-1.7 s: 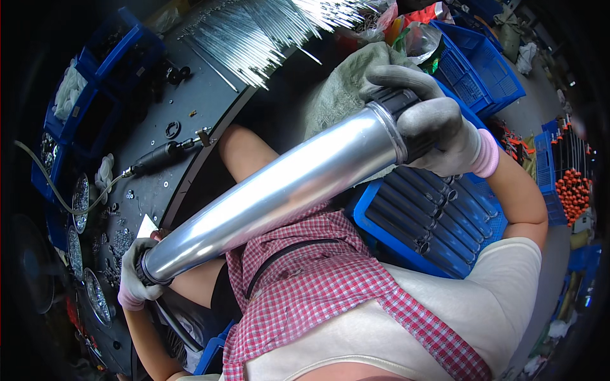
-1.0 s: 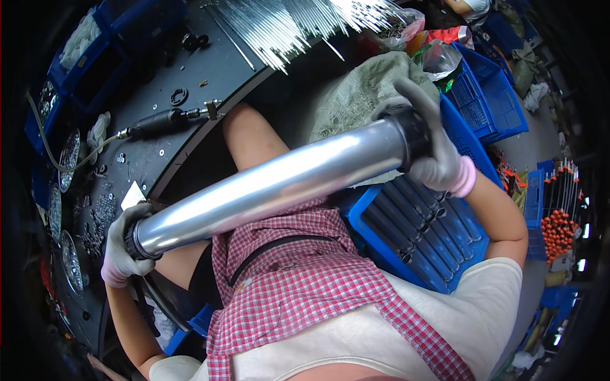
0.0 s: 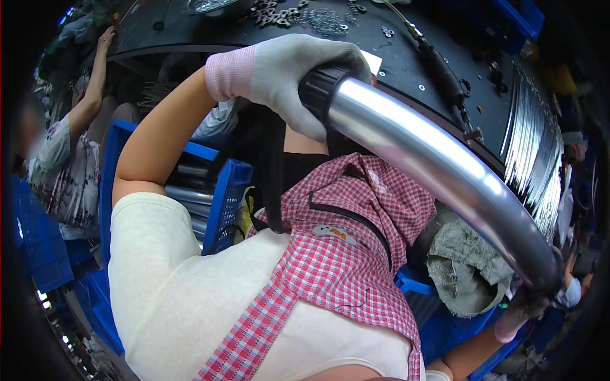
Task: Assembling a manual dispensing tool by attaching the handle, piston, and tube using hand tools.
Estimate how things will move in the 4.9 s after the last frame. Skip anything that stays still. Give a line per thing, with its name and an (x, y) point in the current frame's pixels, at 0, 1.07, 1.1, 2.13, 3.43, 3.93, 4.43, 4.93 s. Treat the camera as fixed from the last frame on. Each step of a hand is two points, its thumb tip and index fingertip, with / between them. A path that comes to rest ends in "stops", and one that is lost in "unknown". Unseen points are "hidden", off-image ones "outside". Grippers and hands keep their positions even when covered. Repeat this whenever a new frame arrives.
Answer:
silver-barrel caulking gun: (450, 167) (192, 249) (193, 250) (197, 255) stops
silver-barrel caulking gun: hidden (201, 270) (201, 270) (206, 278) (186, 265) stops
left hand: (314, 135)/(369, 79) (164, 239)/(163, 247) (165, 241)/(164, 251) (196, 267)/(189, 283) (106, 358)/(103, 360) (179, 62)/(188, 66) (207, 69)/(209, 65) (150, 85)/(146, 71)
right hand: (546, 308)/(554, 257) (231, 237)/(201, 236) (233, 226)/(204, 223) (247, 188)/(228, 183) (488, 104)/(483, 75) outside (420, 48)/(438, 21) (276, 83)/(284, 28)

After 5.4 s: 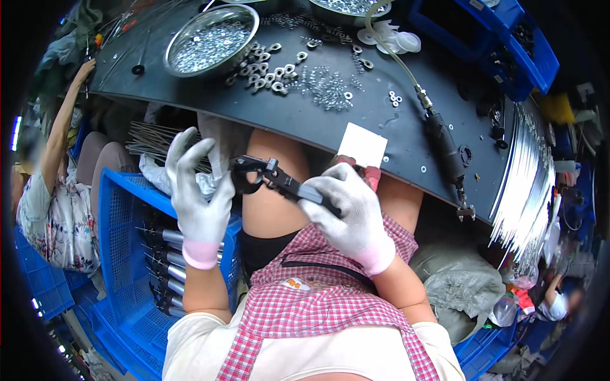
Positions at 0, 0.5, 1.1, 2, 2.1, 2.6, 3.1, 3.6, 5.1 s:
black trigger handle frame: (276, 179) (267, 110) (230, 69) (353, 52) (358, 45) (345, 36) (305, 33) (370, 42) (228, 88)
small coil spring: hidden hidden hidden (378, 82) (382, 84) (373, 93) (379, 98) (381, 66) hidden
left hand: (226, 173)/(208, 145) (279, 179)/(241, 100) (240, 103)/(215, 73) (351, 79)/(354, 70) (352, 75)/(360, 65) (340, 59)/(348, 53) (324, 40)/(301, 28) (370, 79)/(362, 55) (237, 122)/(243, 100)
right hand: (306, 207)/(308, 188) (292, 162)/(301, 109) (358, 90)/(367, 85) (378, 89)/(385, 89) (382, 92)/(385, 92) (374, 100)/(378, 95) (380, 98)/(377, 93) (382, 61)/(385, 70) (478, 55)/(496, 52)

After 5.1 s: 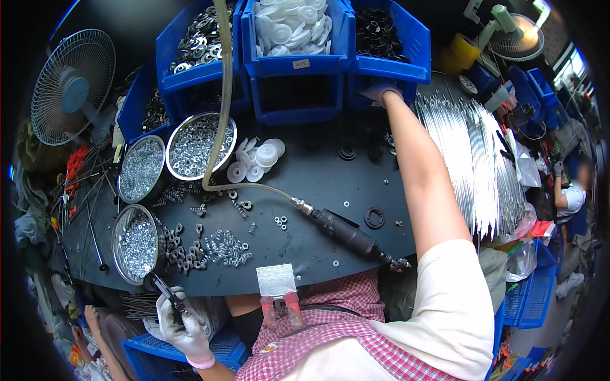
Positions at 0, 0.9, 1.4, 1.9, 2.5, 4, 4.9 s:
black trigger handle frame: (167, 293) (171, 274) (164, 284) (163, 287) (160, 288) (256, 238) (265, 235)
left hand: (185, 312)/(180, 296) (185, 292)/(181, 276) (179, 300)/(176, 286) (179, 303)/(174, 288) (173, 304)/(167, 288) (262, 273)/(253, 252) (269, 272)/(263, 249)
right hand: (351, 85)/(367, 63) (355, 90)/(362, 65) (348, 72)/(353, 60) (352, 74)/(355, 64) (358, 76)/(354, 66) (267, 277)/(267, 259) (280, 266)/(279, 264)

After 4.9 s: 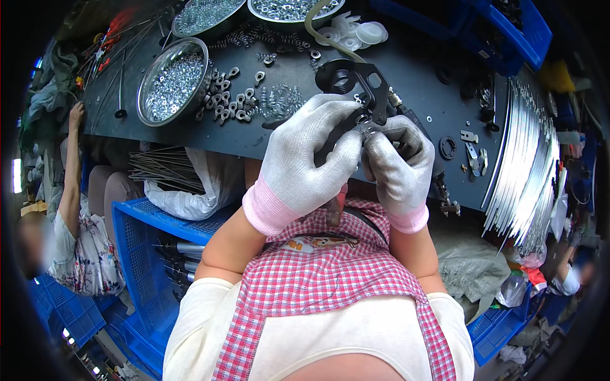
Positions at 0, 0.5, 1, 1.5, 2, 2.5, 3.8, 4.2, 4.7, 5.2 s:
black trigger handle frame: (364, 93) (363, 93) (352, 90) (339, 87) (345, 87) (341, 94) (232, 149) (232, 150) (280, 143) (322, 141)
small coil spring: (364, 122) (361, 122) (353, 121) (341, 115) hidden hidden hidden hidden hidden hidden
flat metal release lever: hidden hidden (386, 149) (376, 145) (349, 149) (346, 127) (241, 166) (240, 167) (288, 165) (332, 177)
small metal drive block: hidden hidden hidden hidden hidden (313, 58) (274, 56) (295, 84) (339, 150) hidden
left hand: (349, 138)/(352, 109) (350, 138)/(354, 111) (339, 132)/(340, 108) (328, 124)/(331, 101) (334, 125)/(336, 102) (342, 150)/(342, 112) (253, 182)/(223, 151) (250, 179)/(214, 148) (278, 184)/(269, 141) (326, 188)/(337, 150)
right hand: (364, 137)/(362, 136) (360, 135)/(358, 139) (374, 139)/(364, 127) (380, 133)/(379, 90) (353, 149)/(382, 82) (350, 135)/(409, 76) (271, 55)/(267, 44) (298, 54)/(294, 40) (336, 155)/(338, 145) (349, 156)/(345, 140)

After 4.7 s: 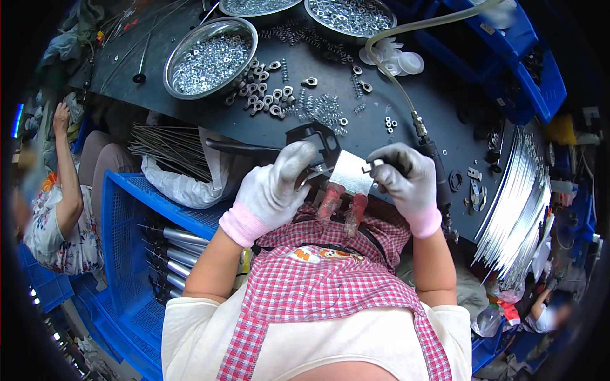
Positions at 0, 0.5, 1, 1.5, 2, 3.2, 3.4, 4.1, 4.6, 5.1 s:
black trigger handle frame: (313, 148) (357, 155) (367, 152) (378, 142) (399, 146) (355, 125) (308, 129) (380, 164) (454, 225) (449, 207)
long steel rod: hidden hidden hidden hidden hidden (495, 206) (497, 211) (514, 203) (518, 218) (495, 192)
small coil spring: hidden hidden hidden hidden hidden hidden hidden (332, 158) (430, 216) (425, 200)
flat metal release lever: (316, 171) (358, 190) (370, 186) (372, 179) hidden (353, 152) (301, 165) (320, 170) (421, 223) (417, 207)
small metal drive block: (372, 167) hidden hidden hidden hidden hidden hidden (390, 156) (466, 225) (460, 208)
left hand: (298, 187)/(309, 144) (347, 200)/(374, 167) (357, 196)/(387, 159) (358, 186)/(389, 151) (368, 188)/(405, 166) (340, 169)/(346, 114) (321, 195)/(303, 113) (315, 156)/(343, 161) (376, 236)/(451, 219) (407, 254)/(446, 186)
right hand: (368, 171)/(369, 161) (378, 174)/(380, 159) (388, 163)/(392, 161) (383, 154)/(394, 137) (391, 161)/(415, 131) (489, 197)/(493, 199) (508, 190)/(504, 192) (541, 233)/(549, 216) (533, 234)/(533, 213) (508, 184)/(502, 179)

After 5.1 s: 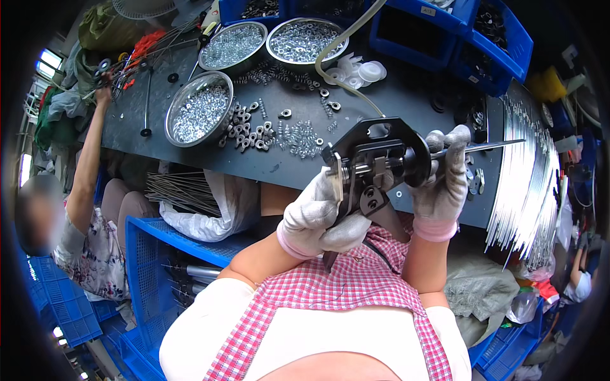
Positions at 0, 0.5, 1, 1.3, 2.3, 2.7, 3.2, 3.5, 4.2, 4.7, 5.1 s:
black trigger handle frame: (372, 171) (320, 166) (348, 181) (381, 196) (330, 254) (359, 277) (485, 336) (429, 305) (320, 225) (317, 225) (308, 226)
long steel rod: (448, 152) (406, 143) (402, 180) (341, 194) (272, 252) (284, 261) (375, 274) (357, 283) (331, 235) (319, 213) (304, 220)
small coil spring: (344, 170) (287, 174) hidden hidden (306, 249) (337, 264) hidden hidden hidden hidden hidden
flat metal release lever: (337, 178) (280, 179) (322, 186) (316, 204) (299, 251) (331, 269) hidden hidden hidden hidden hidden
small metal drive block: (379, 168) (328, 163) (357, 182) (351, 201) (334, 250) (365, 269) hidden hidden hidden hidden hidden
left hand: (322, 213)/(379, 159) (289, 208)/(354, 159) (295, 213)/(355, 177) (320, 215)/(377, 195) (292, 272)/(350, 239) (316, 283)/(371, 263) (416, 372)/(459, 348) (364, 325)/(389, 304) (328, 224)/(321, 186) (320, 220)/(321, 209) (304, 222)/(308, 203)
right hand: (459, 140)/(451, 138) (459, 160)/(462, 132) (441, 185)/(424, 165) (403, 211)/(399, 198) (401, 270)/(394, 243) (417, 297)/(407, 268) (502, 331)/(500, 319) (498, 320)/(491, 304) (315, 208)/(321, 199) (466, 301)/(471, 300) (477, 304)/(480, 305)

